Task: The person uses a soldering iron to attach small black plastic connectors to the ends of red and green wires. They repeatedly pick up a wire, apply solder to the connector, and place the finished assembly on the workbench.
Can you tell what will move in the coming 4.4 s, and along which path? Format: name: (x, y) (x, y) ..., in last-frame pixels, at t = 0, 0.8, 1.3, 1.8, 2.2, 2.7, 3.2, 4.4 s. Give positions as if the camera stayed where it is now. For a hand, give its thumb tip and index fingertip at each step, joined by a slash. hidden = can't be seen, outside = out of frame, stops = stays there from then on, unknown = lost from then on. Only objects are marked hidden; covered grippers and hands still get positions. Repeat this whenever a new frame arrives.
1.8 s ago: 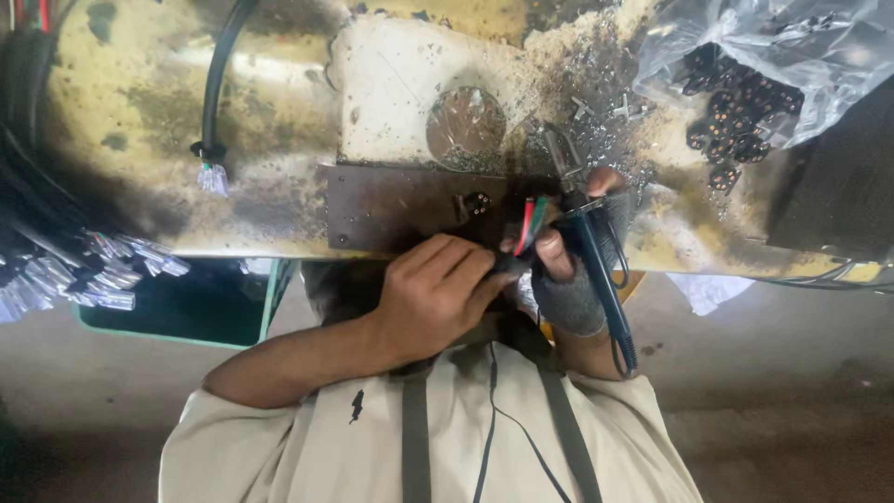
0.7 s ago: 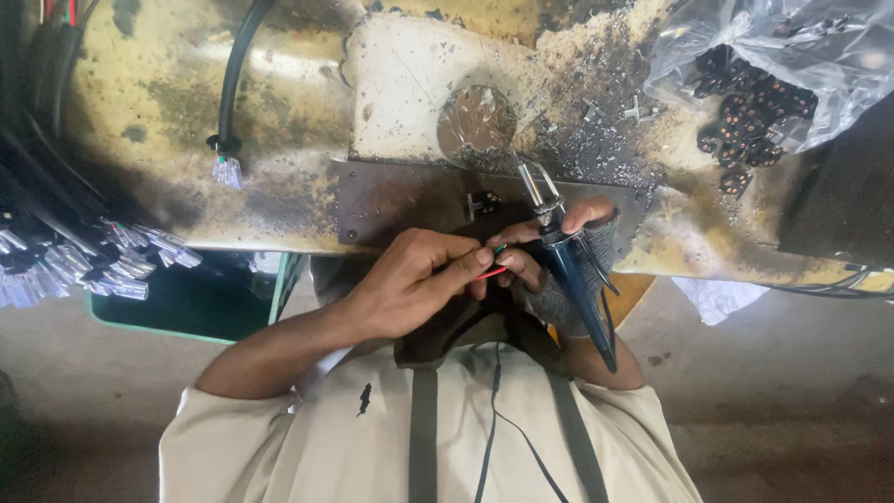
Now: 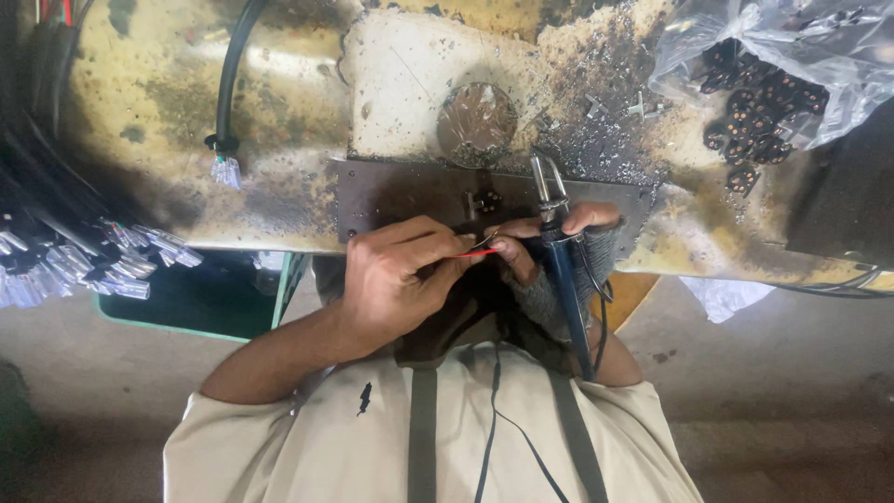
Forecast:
soldering iron with blue handle: (562, 254) (542, 257) (514, 269) (514, 321) (521, 325) (525, 324) (549, 319) (513, 305)
black cable with red and green wires: (472, 251) (449, 215) (434, 196) (434, 247) (442, 248) (446, 248) stops
left hand: (464, 252)/(459, 251) (449, 212)/(441, 205) (443, 206)/(432, 196) (446, 248)/(440, 242) (453, 254)/(436, 246) (457, 251)/(440, 245) (457, 250)/(443, 242) (454, 248)/(444, 237)
right hand: (497, 236)/(503, 234) (485, 239)/(499, 233) (458, 262)/(465, 241) (493, 288)/(511, 287) (500, 292)/(519, 295) (509, 287)/(526, 285) (528, 276)/(539, 275) (492, 289)/(484, 286)

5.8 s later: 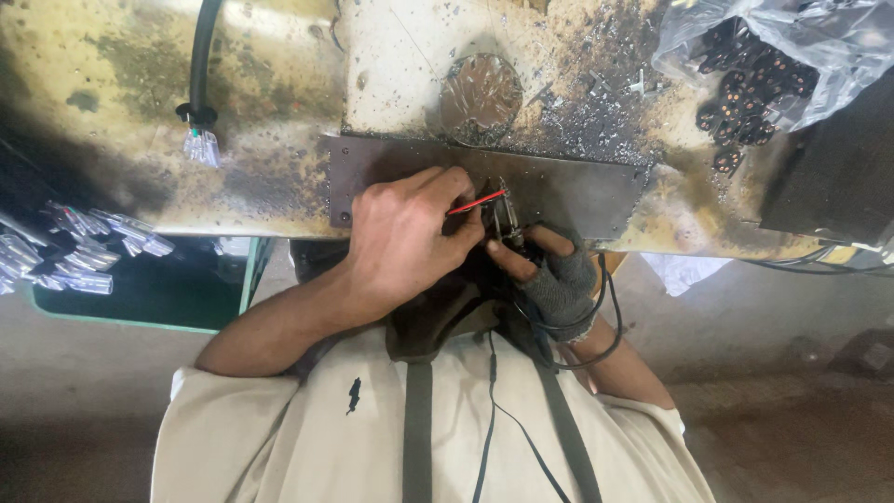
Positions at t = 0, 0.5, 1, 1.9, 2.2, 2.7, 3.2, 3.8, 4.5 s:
soldering iron with blue handle: (520, 265) (571, 257) (559, 232) (575, 240) (521, 252) (499, 252) (500, 255) (514, 303) (538, 297)
black cable with red and green wires: (464, 208) (471, 204) (483, 201) (456, 193) (464, 205) (468, 224) (452, 226) (442, 221) (437, 224)
left hand: (473, 214)/(461, 198) (478, 213)/(468, 200) (477, 215)/(481, 190) (470, 175)/(455, 179) (457, 206)/(456, 199) (465, 224)/(461, 214) (454, 231)/(445, 225) (450, 223)/(437, 222) (454, 227)/(435, 223)
right hand: (495, 254)/(494, 246) (519, 228)/(538, 213) (491, 199)/(503, 194) (545, 230)/(575, 196) (466, 235)/(520, 219) (461, 245)/(481, 234) (475, 247)/(486, 241) (495, 273)/(517, 271) (502, 255)/(520, 256)

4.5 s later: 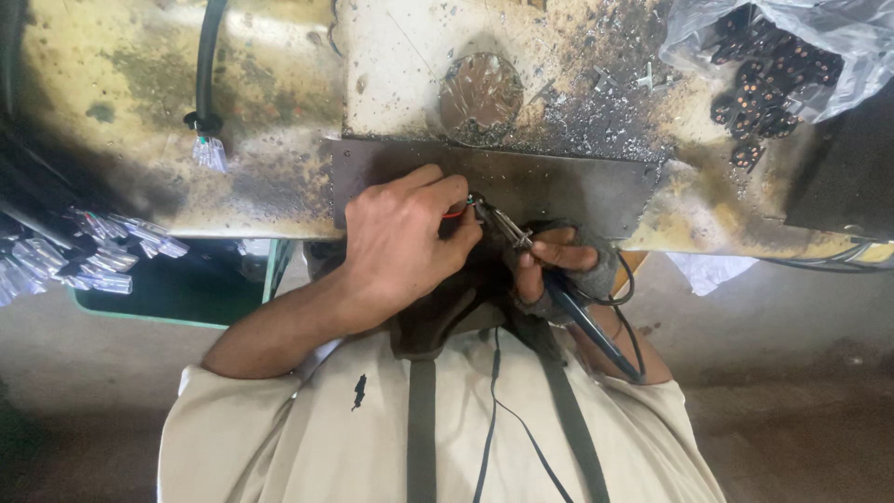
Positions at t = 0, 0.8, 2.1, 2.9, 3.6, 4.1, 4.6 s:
soldering iron with blue handle: (556, 286) (549, 292) (700, 189) (631, 203) (676, 174) (568, 210) (576, 202)
black cable with red and green wires: (454, 214) (455, 214) (456, 210) (460, 209) (479, 200) (479, 191) hidden
small black round connector: (475, 201) (475, 201) (475, 201) (475, 201) (475, 201) (521, 173) hidden
left hand: (470, 216)/(452, 213) (475, 214)/(458, 209) (477, 210)/(458, 206) (482, 210)/(460, 205) (497, 198)/(477, 197) (485, 181)/(457, 162) outside
right hand: (519, 244)/(537, 245) (527, 259)/(550, 256) (708, 130)/(710, 123) (633, 172)/(624, 150) (584, 151)/(648, 125) (517, 181)/(557, 170) (515, 169)/(582, 160)

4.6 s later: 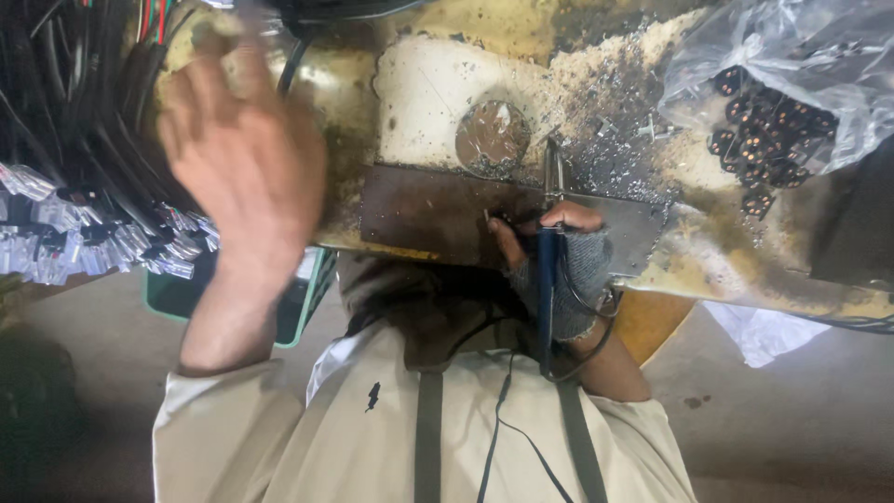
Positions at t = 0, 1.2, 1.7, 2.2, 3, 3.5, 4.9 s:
soldering iron with blue handle: (548, 251) (534, 252) (569, 262) (573, 261) (585, 265) (569, 262) (554, 321)
black cable with red and green wires: hidden hidden (443, 198) (477, 256) (478, 243) (459, 166) (483, 231)
left hand: (275, 72)/outside (57, 172)/(26, 147) (364, 235)/(360, 212) (485, 260)/(483, 247) (485, 248)/(480, 235) (464, 173)/(450, 168) (492, 238)/(473, 234)
right hand: (496, 220)/(552, 217) (497, 227)/(538, 221) (535, 245)/(565, 228) (513, 251)/(528, 238) (514, 251)/(546, 241) (513, 240)/(553, 232) (536, 290)/(556, 288)

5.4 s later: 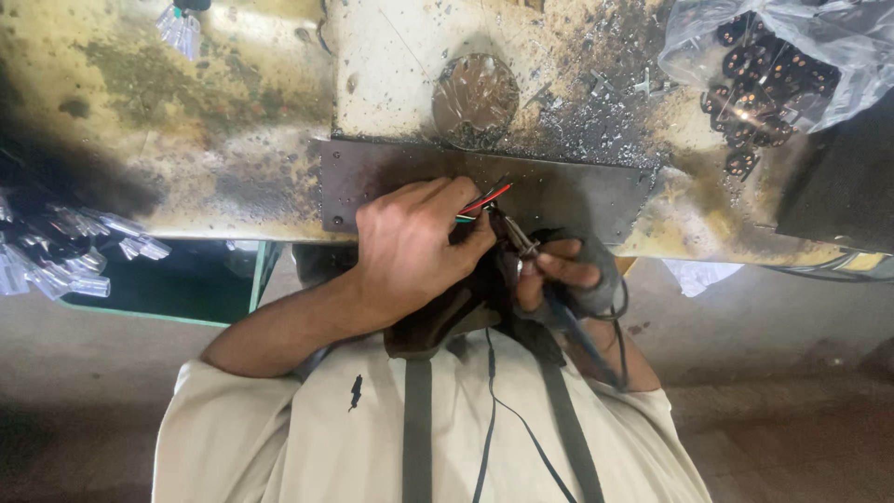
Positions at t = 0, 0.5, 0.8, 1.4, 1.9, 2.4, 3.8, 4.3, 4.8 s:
soldering iron with blue handle: (550, 291) (554, 293) (560, 293) (580, 264) (582, 246) (577, 233) (534, 246) (541, 253) (524, 296)
black cable with red and green wires: (475, 208) (476, 208) (477, 208) (482, 213) (474, 212) (495, 207) (469, 224) (457, 227) (454, 220)
left hand: (485, 216)/(465, 208) (485, 217)/(465, 209) (485, 217)/(465, 209) (485, 225)/(477, 207) (484, 223)/(478, 204) (484, 202)/(476, 201) (467, 234)/(460, 226) (469, 223)/(459, 212) (468, 221)/(450, 221)
right hand: (538, 259)/(556, 254) (538, 263)/(557, 263) (546, 255)/(563, 257) (535, 236)/(557, 221) (505, 219)/(527, 208) (510, 201)/(521, 202) (502, 238)/(514, 219) (512, 237)/(552, 202) (513, 268)/(533, 268)

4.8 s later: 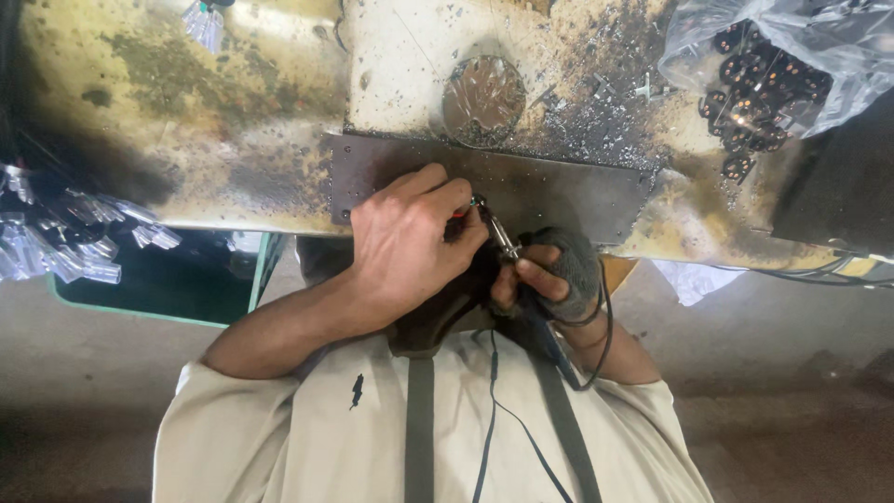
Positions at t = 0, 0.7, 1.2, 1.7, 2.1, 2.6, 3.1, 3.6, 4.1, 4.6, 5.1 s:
soldering iron with blue handle: (527, 291) (541, 291) (565, 289) (555, 291) (564, 289) (713, 189) (662, 210) (621, 219) (531, 257) (552, 225) (550, 239)
small black round connector: hidden hidden hidden hidden hidden hidden hidden hidden (578, 184) (514, 186) (499, 201)
right hand: (516, 264)/(536, 262) (527, 262)/(548, 255) (536, 258)/(553, 252) (534, 260)/(550, 257) (525, 257)/(551, 254) (752, 187)/(771, 164) (620, 145)/(716, 140) (594, 180)/(611, 168) (543, 235)/(535, 211) (516, 188)/(561, 180) (497, 203)/(549, 194)

